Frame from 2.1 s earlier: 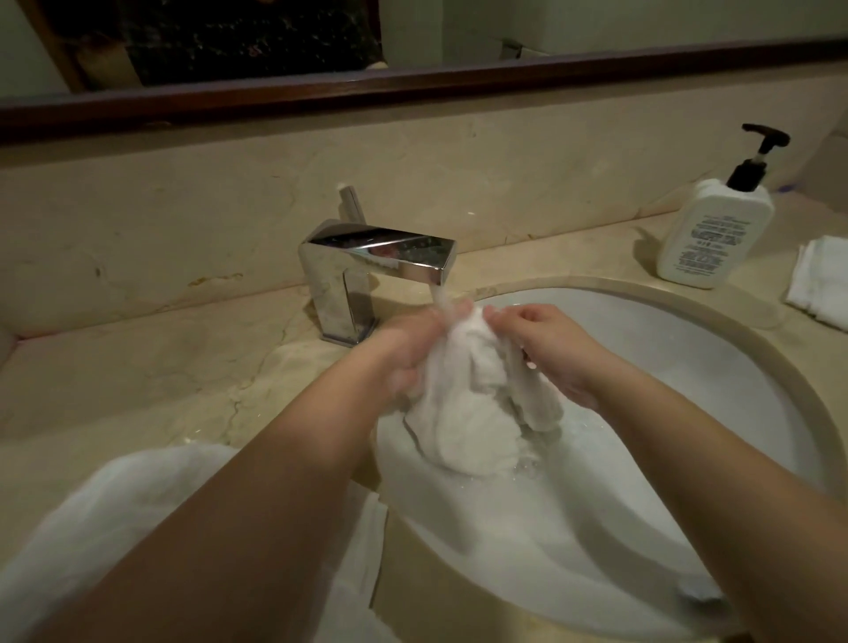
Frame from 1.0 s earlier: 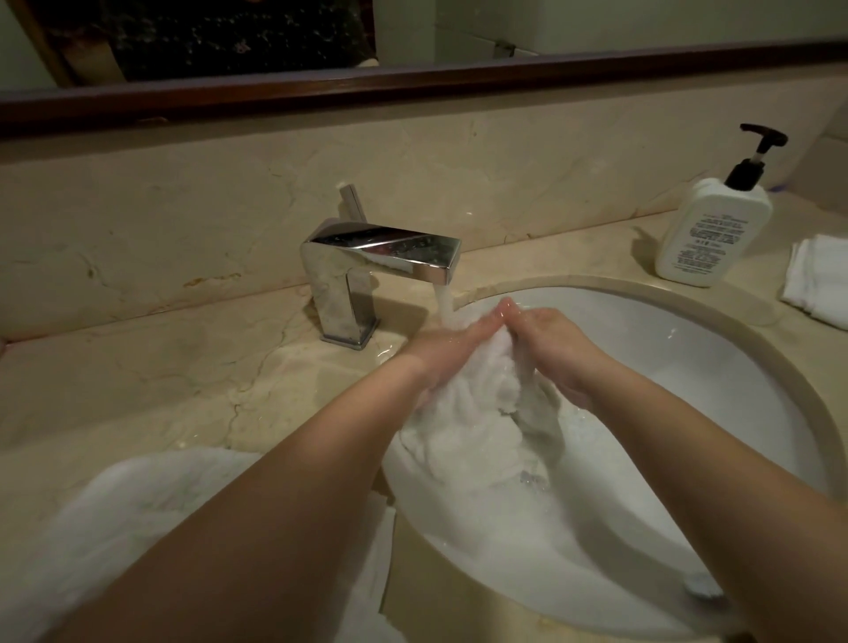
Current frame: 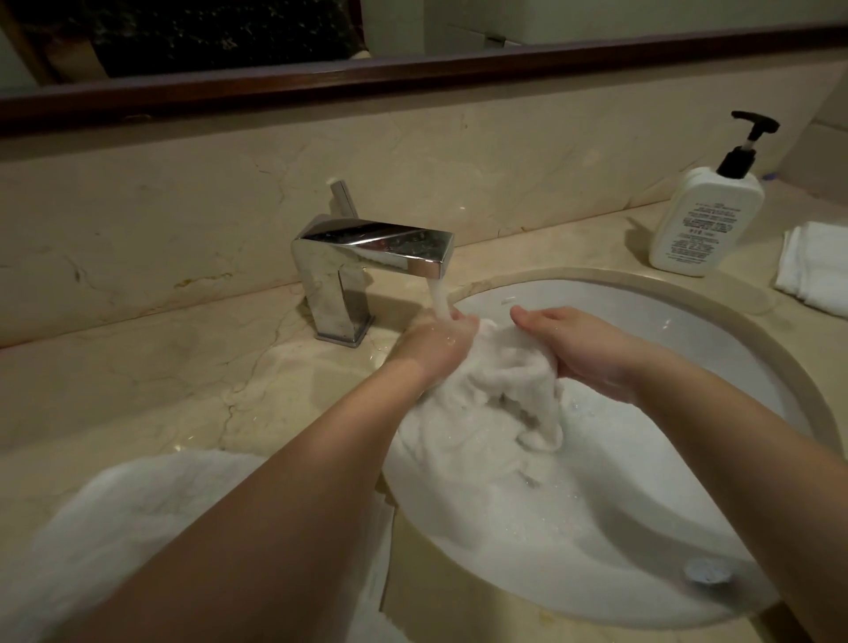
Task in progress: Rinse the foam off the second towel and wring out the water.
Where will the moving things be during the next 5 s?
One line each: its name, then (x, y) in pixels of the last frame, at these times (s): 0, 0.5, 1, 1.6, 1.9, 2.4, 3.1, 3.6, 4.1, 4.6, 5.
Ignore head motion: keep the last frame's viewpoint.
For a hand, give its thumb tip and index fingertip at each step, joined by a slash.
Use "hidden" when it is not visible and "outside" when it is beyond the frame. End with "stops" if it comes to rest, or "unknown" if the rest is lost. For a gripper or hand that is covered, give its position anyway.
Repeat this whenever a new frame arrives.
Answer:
white towel with black flower logo: (488, 400) (482, 388) (477, 401) (490, 399) (483, 390) (487, 394) (475, 391) (493, 402) (481, 390) (508, 388) (488, 381)
left hand: (479, 307)/(471, 326) (453, 283)/(458, 313) (516, 284)/(501, 313) (510, 287)/(509, 323) (495, 268)/(475, 297) (487, 295)/(474, 308) (486, 291)/(489, 305) (532, 334)/(521, 354) (491, 283)/(495, 302) (513, 313)/(519, 341) (484, 280)/(498, 303)
right hand: (509, 307)/(496, 347) (492, 323)/(490, 364) (496, 268)/(479, 311) (516, 288)/(501, 322) (538, 317)/(532, 353) (528, 336)/(519, 337) (503, 333)/(510, 358) (532, 274)/(513, 308) (499, 331)/(496, 342) (552, 273)/(525, 297) (501, 330)/(502, 324)

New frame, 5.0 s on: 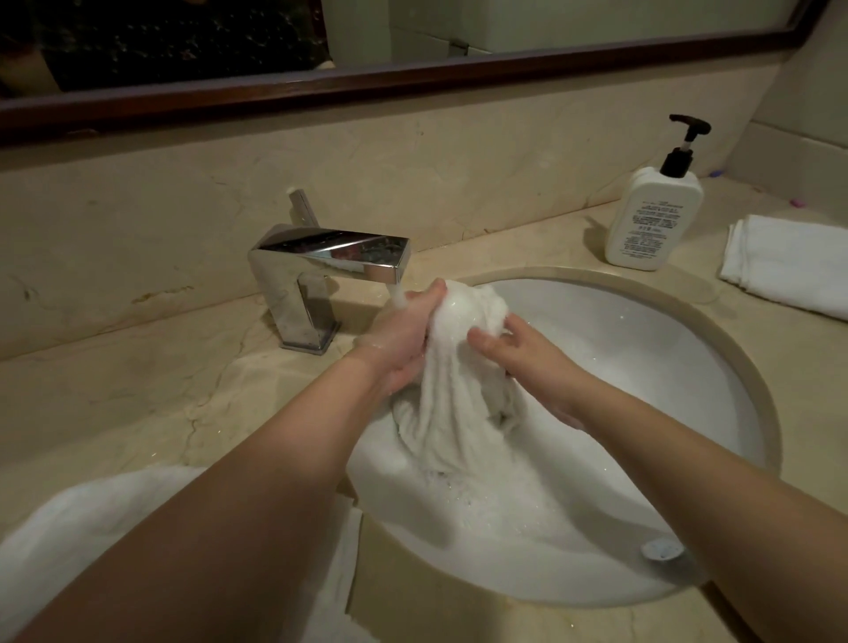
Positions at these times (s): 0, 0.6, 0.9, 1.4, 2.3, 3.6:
white towel with black flower logo: (454, 381) (499, 345) (491, 327) (503, 374) (503, 374) (491, 352)
left hand: (446, 282)/(462, 304) (462, 253)/(495, 321) (467, 230)/(489, 252) (501, 294)/(513, 331) (480, 330)/(488, 346) (474, 289)/(492, 347)
right hand: (462, 330)/(466, 324) (504, 278)/(494, 285) (511, 244)/(486, 249) (520, 304)/(551, 347) (500, 324)/(495, 357) (529, 293)/(507, 338)

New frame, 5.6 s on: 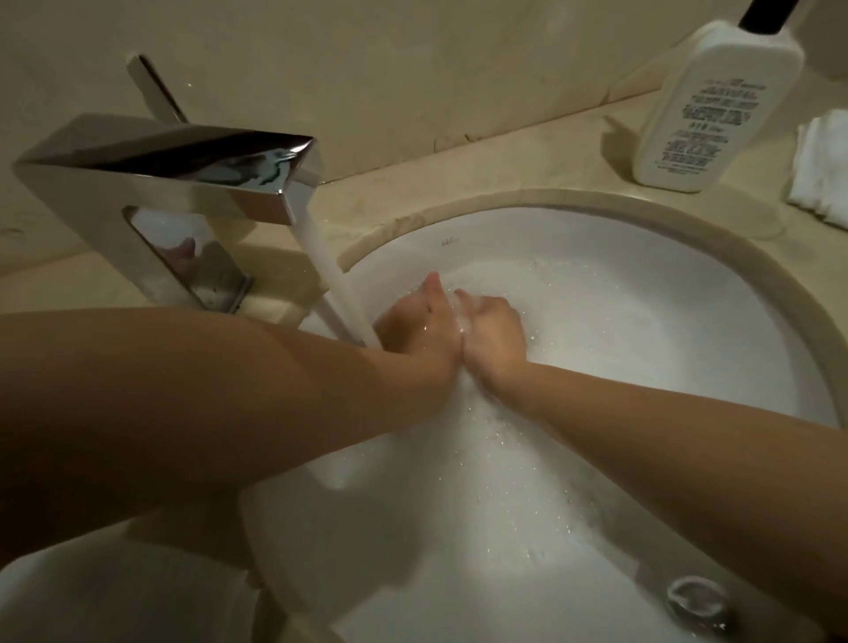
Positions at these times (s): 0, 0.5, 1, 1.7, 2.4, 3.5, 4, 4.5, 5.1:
white towel with black flower logo: (462, 316) (450, 340) (444, 362) (455, 356) (460, 300) (423, 354) (385, 352) (390, 358) (391, 358)
right hand: (455, 287)/(448, 320) (466, 280)/(477, 312) (456, 282)/(471, 311) (462, 284)/(476, 294) (436, 272)/(440, 303) (441, 258)/(425, 279) (401, 238)/(390, 261) (414, 245)/(415, 270) (409, 253)/(411, 272)

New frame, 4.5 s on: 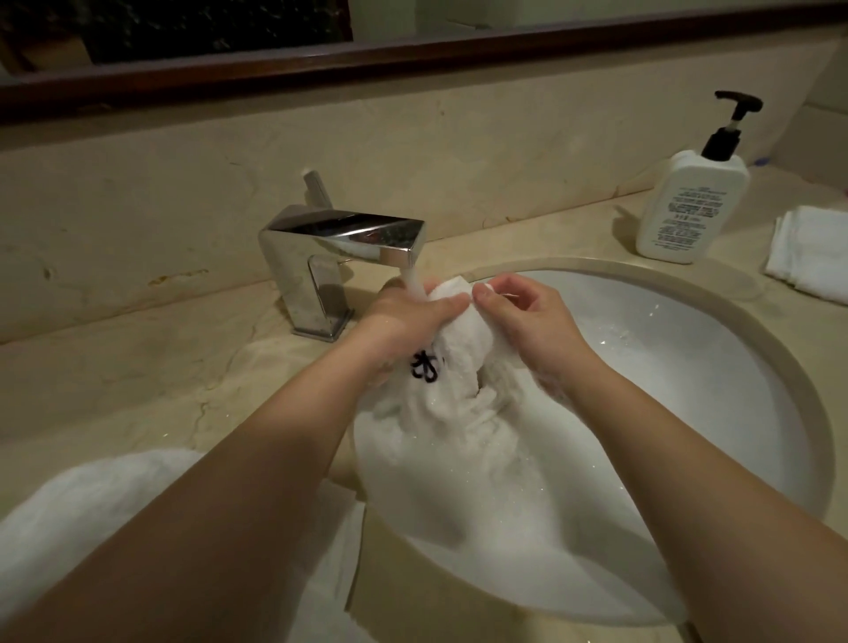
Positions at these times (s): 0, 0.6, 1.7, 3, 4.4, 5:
white towel with black flower logo: (450, 369) (450, 371) (472, 363) (467, 361) (461, 366) (460, 366)
left hand: (463, 291)/(453, 291) (450, 270)/(434, 284) (473, 268)/(464, 284) (493, 297)/(497, 326) (450, 258)/(462, 291) (507, 297)/(498, 329)
right hand: (474, 288)/(473, 306) (471, 293)/(471, 306) (493, 281)/(489, 307) (494, 252)/(453, 294) (454, 308)/(437, 326) (503, 270)/(467, 316)

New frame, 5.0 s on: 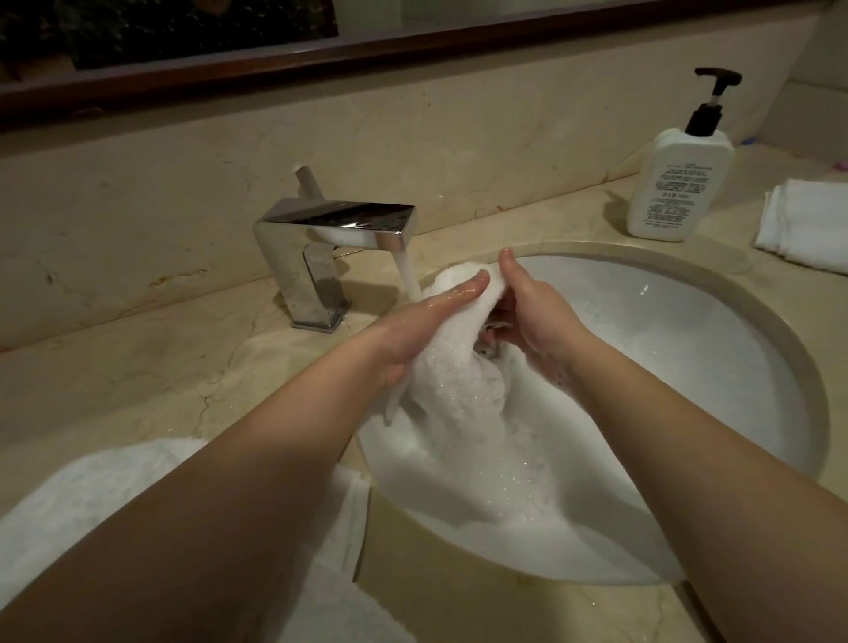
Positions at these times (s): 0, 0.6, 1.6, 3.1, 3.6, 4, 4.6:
white towel with black flower logo: (457, 350) (450, 367) (473, 347) (470, 329) (460, 304) (478, 314) (480, 321)
left hand: (498, 277)/(493, 312) (457, 237)/(466, 300) (482, 311)/(481, 295) (468, 235)/(478, 277) (427, 248)/(460, 279) (457, 236)/(490, 279) (448, 255)/(493, 283)
right hand: (494, 253)/(462, 301) (444, 291)/(462, 323) (467, 293)/(468, 297) (499, 251)/(478, 258) (468, 288)/(482, 288) (494, 282)/(483, 292) (496, 270)/(474, 313)

